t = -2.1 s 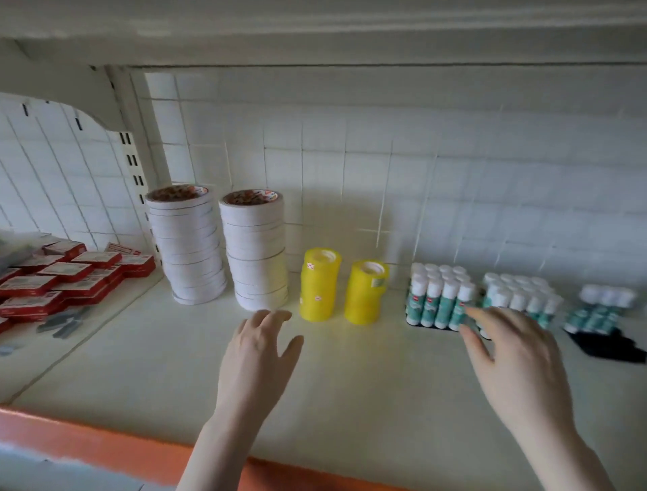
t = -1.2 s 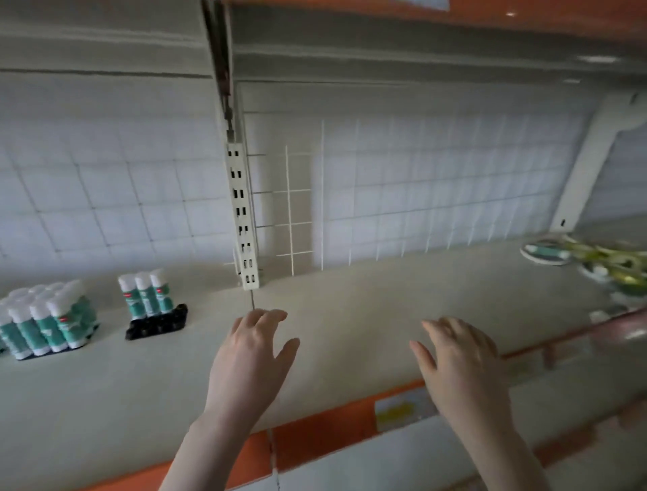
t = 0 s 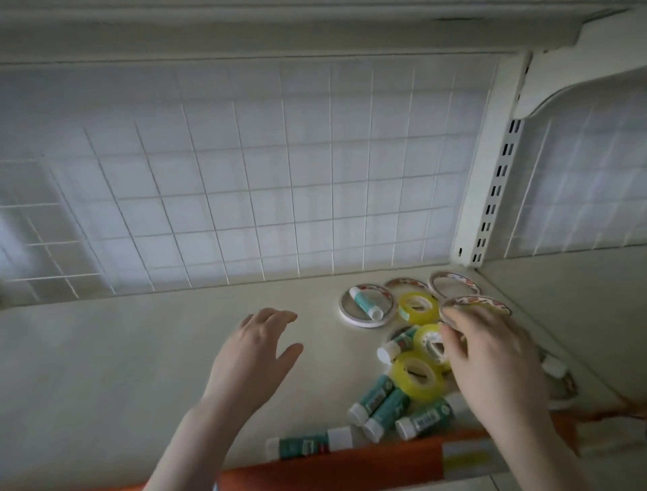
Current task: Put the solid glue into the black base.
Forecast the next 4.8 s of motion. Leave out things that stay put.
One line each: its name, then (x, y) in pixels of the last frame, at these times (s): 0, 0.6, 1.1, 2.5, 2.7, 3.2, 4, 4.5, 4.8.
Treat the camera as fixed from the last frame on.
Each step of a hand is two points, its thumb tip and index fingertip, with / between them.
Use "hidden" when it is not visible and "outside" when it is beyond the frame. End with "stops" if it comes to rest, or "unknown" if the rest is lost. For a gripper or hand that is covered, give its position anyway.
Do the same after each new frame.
small green and white glue stick: (365, 303) (365, 304) (375, 309) (214, 329) (186, 339) (11, 389) outside outside outside
thin white tape roll: (366, 306) (366, 306) (366, 306) (356, 303) (334, 295) (215, 334) outside outside outside
left hand: (304, 332)/(298, 301) (361, 286)/(356, 281) (371, 291)/(366, 291) (216, 307)/(210, 297) (188, 319)/(178, 306) (18, 364)/outside outside outside outside
right hand: (447, 333)/(452, 320) (472, 329)/(476, 312) (478, 332)/(486, 316) (357, 304)/(349, 313) (342, 336)/(336, 330) (205, 402)/(190, 391) outside outside outside

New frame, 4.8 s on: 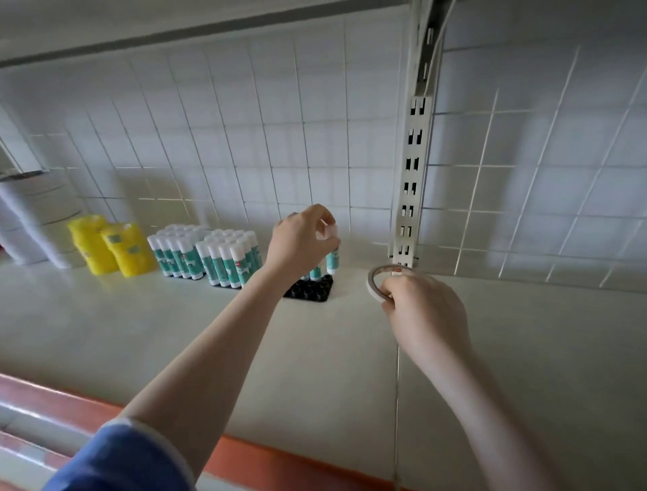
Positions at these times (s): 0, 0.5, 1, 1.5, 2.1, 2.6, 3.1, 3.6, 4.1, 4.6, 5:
thin white tape roll: (393, 284) (383, 289) (381, 289) (391, 288) (374, 264) (188, 228) (7, 198) outside outside stops
left hand: (336, 239)/(332, 227) (329, 243)/(328, 232) (330, 248)/(336, 242) (330, 251)/(335, 242) (290, 219)/(290, 208) (59, 282)/(65, 270) outside outside outside outside outside
right hand: (397, 294)/(385, 290) (387, 301)/(376, 297) (387, 303)/(375, 299) (395, 300)/(385, 299) (376, 317)/(369, 306) (200, 267)/(186, 262) (2, 212)/(5, 214) outside outside outside outside

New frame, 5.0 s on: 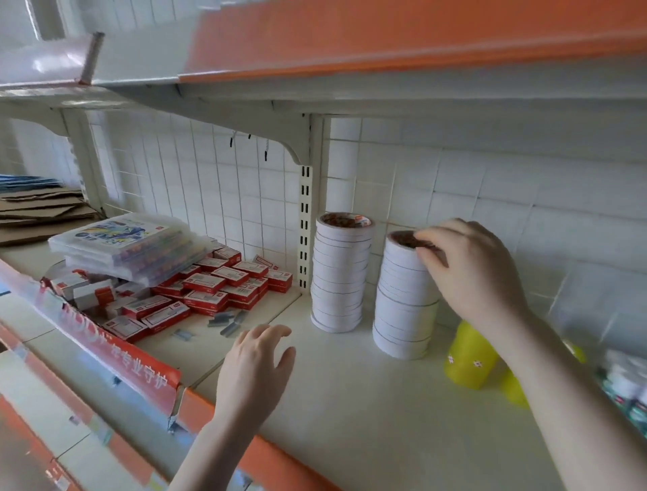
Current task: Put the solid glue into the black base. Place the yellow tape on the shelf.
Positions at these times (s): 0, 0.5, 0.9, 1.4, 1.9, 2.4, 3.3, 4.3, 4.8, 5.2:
left hand: (293, 339)/(289, 321) (481, 426)/(470, 387) outside unknown
right hand: (424, 247)/(419, 238) outside unknown

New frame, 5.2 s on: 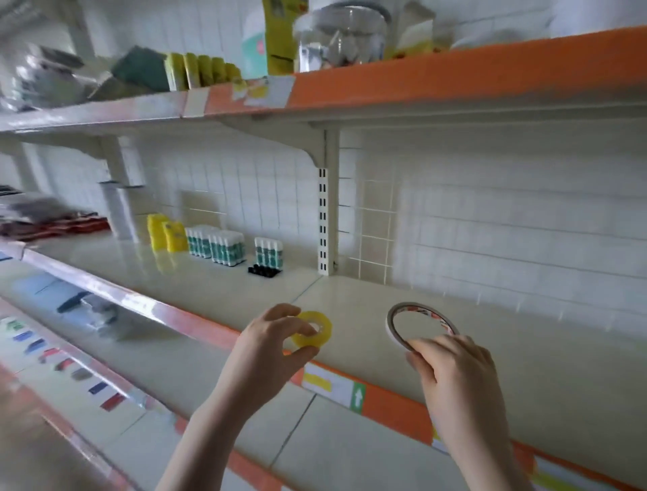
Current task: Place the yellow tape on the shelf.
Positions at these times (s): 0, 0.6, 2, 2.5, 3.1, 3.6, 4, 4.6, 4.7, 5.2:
yellow tape roll: (310, 330) (171, 277) (158, 212) (155, 213) (157, 214) (158, 215) (157, 214) (158, 214) (158, 214) (152, 212)
thin white tape roll: (423, 329) (244, 258) (175, 219) (178, 219) (179, 221) (179, 221) (179, 221) (178, 222) (177, 221) (162, 198)
left hand: (318, 355)/(317, 330) (172, 291)/(171, 282) (157, 217)/(160, 213) (153, 218)/(157, 215) (151, 222)/(159, 216) (152, 221)/(160, 217) (153, 222)/(161, 213) (157, 220)/(163, 207) (156, 220)/(163, 206) (115, 220)/(117, 214)
right hand: (414, 361)/(413, 354) (241, 283)/(236, 272) (167, 227)/(169, 230) (166, 223)/(176, 228) (167, 225)/(177, 231) (167, 226)/(176, 232) (167, 226)/(176, 231) (166, 226)/(175, 233) (165, 225)/(174, 231) (155, 207)/(157, 209)

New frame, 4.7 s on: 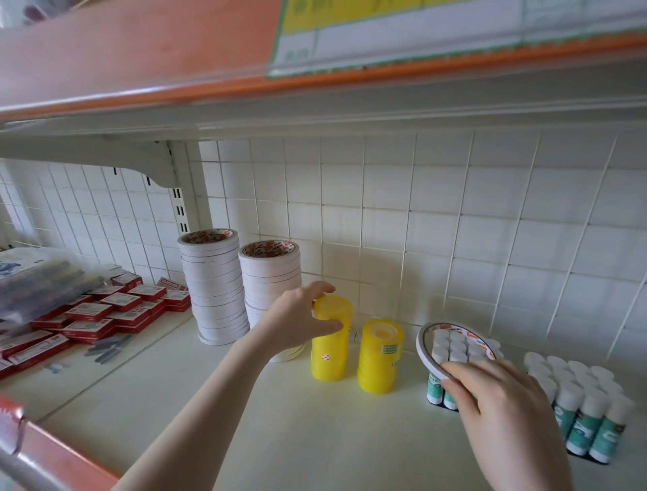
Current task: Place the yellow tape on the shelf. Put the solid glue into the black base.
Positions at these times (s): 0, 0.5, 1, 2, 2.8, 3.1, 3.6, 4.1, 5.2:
thin white tape roll: (457, 351) (402, 291) (277, 230) (263, 247) stops
left hand: (341, 324)/(335, 286) (264, 340)/(261, 323) (215, 376)/(218, 375) (217, 375)/(223, 374) (258, 391)/(256, 377) (443, 466)/(434, 441) unknown
right hand: (452, 375)/(447, 376) (399, 320)/(400, 322) (275, 238)/(282, 244) (265, 253)/(260, 253) (492, 371)/(489, 351) outside unknown

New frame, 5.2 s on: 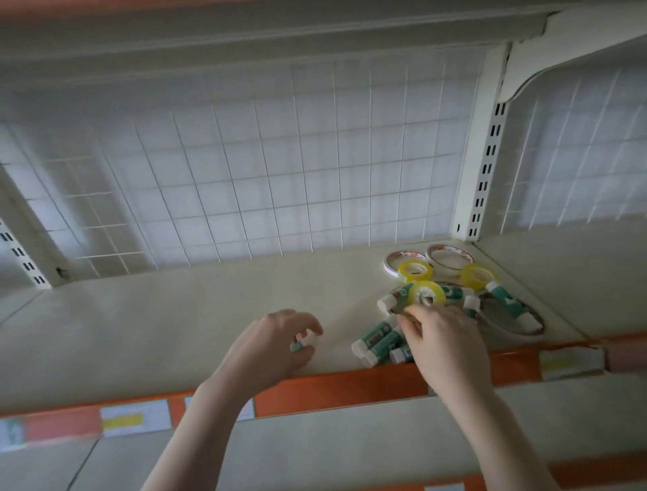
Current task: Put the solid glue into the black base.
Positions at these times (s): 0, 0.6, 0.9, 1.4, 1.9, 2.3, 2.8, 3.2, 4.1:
green and white glue stick: (299, 344) (262, 347) (256, 345) (248, 340) (163, 335) outside outside outside outside
green and white glue stick: (383, 347) (383, 347) (375, 341) (376, 329) (286, 309) (34, 341) outside outside outside
left hand: (312, 344)/(324, 333) (279, 320)/(282, 316) (269, 316)/(270, 312) (249, 317)/(253, 306) (162, 320)/(157, 305) outside outside outside outside
right hand: (401, 320)/(410, 327) (379, 311)/(391, 321) (375, 308)/(392, 309) (375, 309)/(378, 295) (294, 300)/(293, 289) (81, 328)/(65, 317) outside outside outside

